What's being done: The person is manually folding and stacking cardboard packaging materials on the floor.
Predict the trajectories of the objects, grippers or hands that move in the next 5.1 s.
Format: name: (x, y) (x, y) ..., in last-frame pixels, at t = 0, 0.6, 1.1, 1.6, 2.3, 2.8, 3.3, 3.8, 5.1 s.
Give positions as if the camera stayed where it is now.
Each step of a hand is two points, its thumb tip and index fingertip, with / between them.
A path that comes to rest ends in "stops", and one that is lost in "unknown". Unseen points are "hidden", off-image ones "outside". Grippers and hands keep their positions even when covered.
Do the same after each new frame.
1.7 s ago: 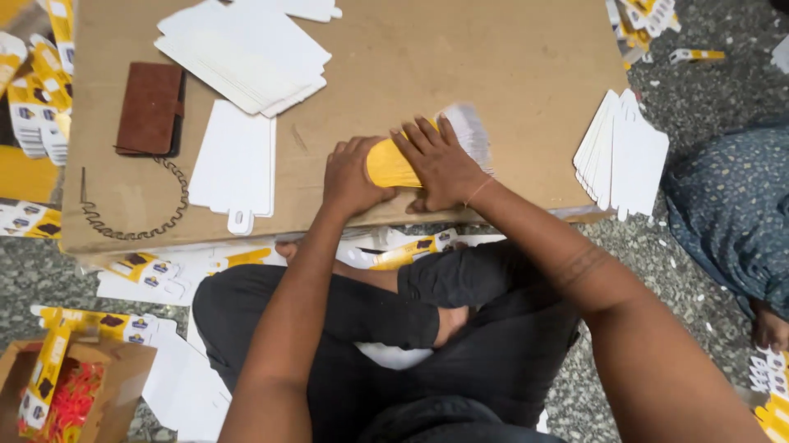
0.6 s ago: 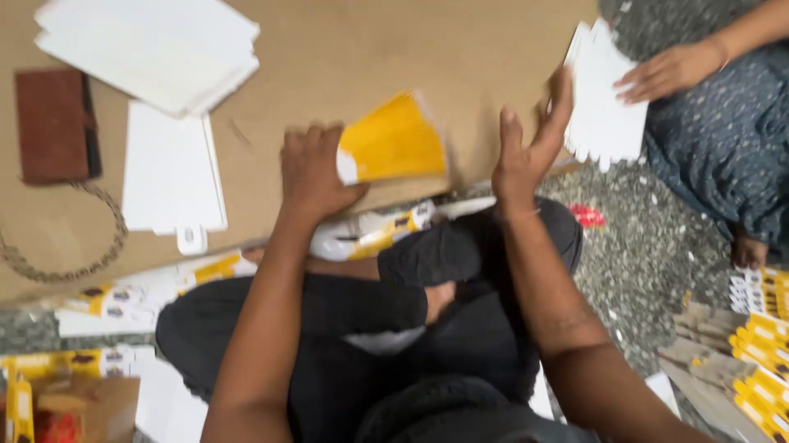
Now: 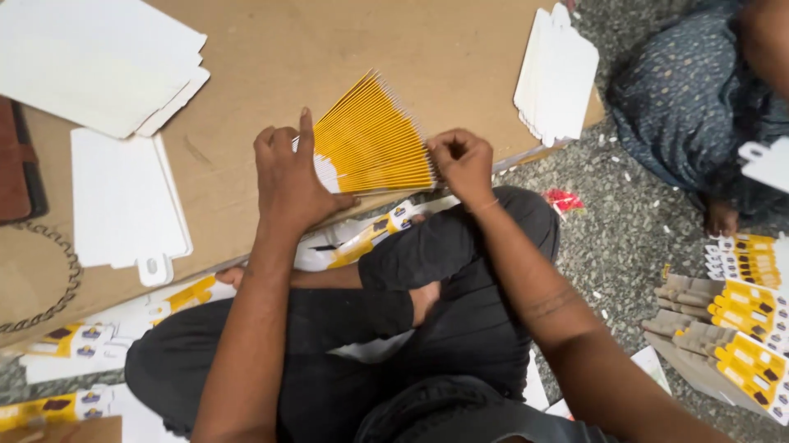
stack of yellow and white flat cartons: (367, 145) (370, 143) (350, 157) (363, 155) (315, 123) (326, 111) (312, 137) (298, 233) (311, 114)
flat yellow printed carton: (71, 340) (71, 340) (71, 340) (71, 340) (71, 340) outside outside (277, 181) hidden
flat yellow printed carton: (43, 410) (43, 410) (43, 410) (43, 410) (43, 410) (43, 410) (43, 410) (43, 410) outside
left hand: (354, 198)/(305, 110) (356, 198)/(314, 114) (340, 188)/(290, 109) (348, 199)/(319, 125) (294, 154)/(252, 94) outside outside (225, 234)/(233, 212) outside
right hand: (437, 140)/(435, 139) (426, 98)/(429, 69) (396, 136)/(377, 100) (362, 115)/(372, 34) (338, 155)/(355, 107) (339, 152)/(361, 108) (331, 172)/(329, 120) (309, 242)/(284, 190) (332, 149)/(326, 87)

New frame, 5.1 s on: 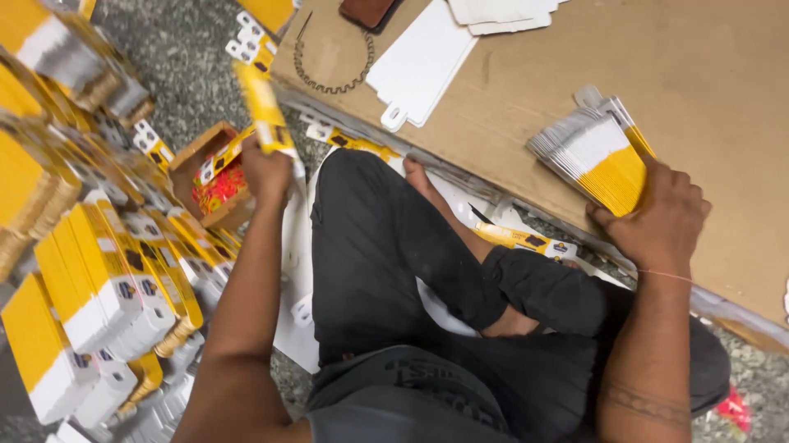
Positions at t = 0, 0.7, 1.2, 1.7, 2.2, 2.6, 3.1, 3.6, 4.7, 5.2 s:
stack of yellow and white flat cartons: (610, 172) hidden hidden (633, 203) (612, 210) (631, 199) (643, 201) (631, 194) (616, 206) (644, 204)
flat yellow printed carton: (265, 111) (433, 127) (428, 150) (556, 60) (663, 183) hidden hidden hidden hidden hidden
left hand: (279, 137)/(266, 136) (449, 171)/(449, 152) (434, 196)/(436, 160) (532, 90)/(554, 60) (587, 234)/(623, 171) (579, 218)/(619, 159) (584, 226)/(628, 153) (579, 225)/(622, 147) (582, 218)/(616, 176) (616, 217)/(639, 148)
right hand: (595, 207)/(646, 165) outside unknown

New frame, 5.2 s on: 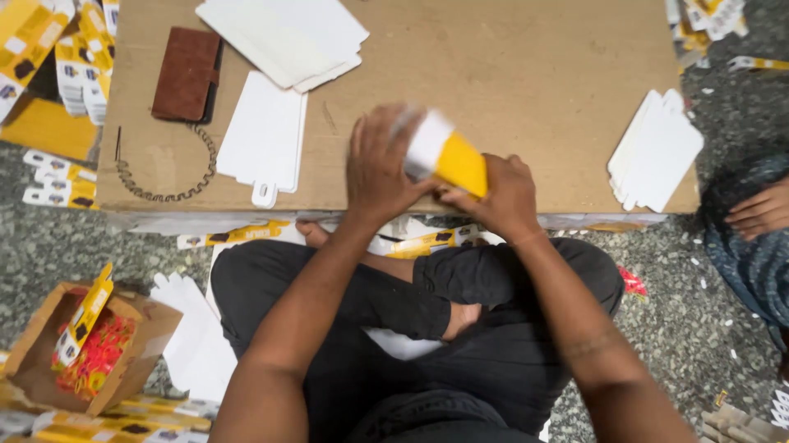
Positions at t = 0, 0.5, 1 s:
stack of yellow and white flat cartons: (454, 158) (422, 177) (446, 121)
left hand: (440, 180)/(421, 119) (416, 152)/(420, 164) (428, 150)/(402, 113)
right hand: (441, 199)/(468, 164) (421, 204)/(430, 178) (443, 160)/(481, 128)

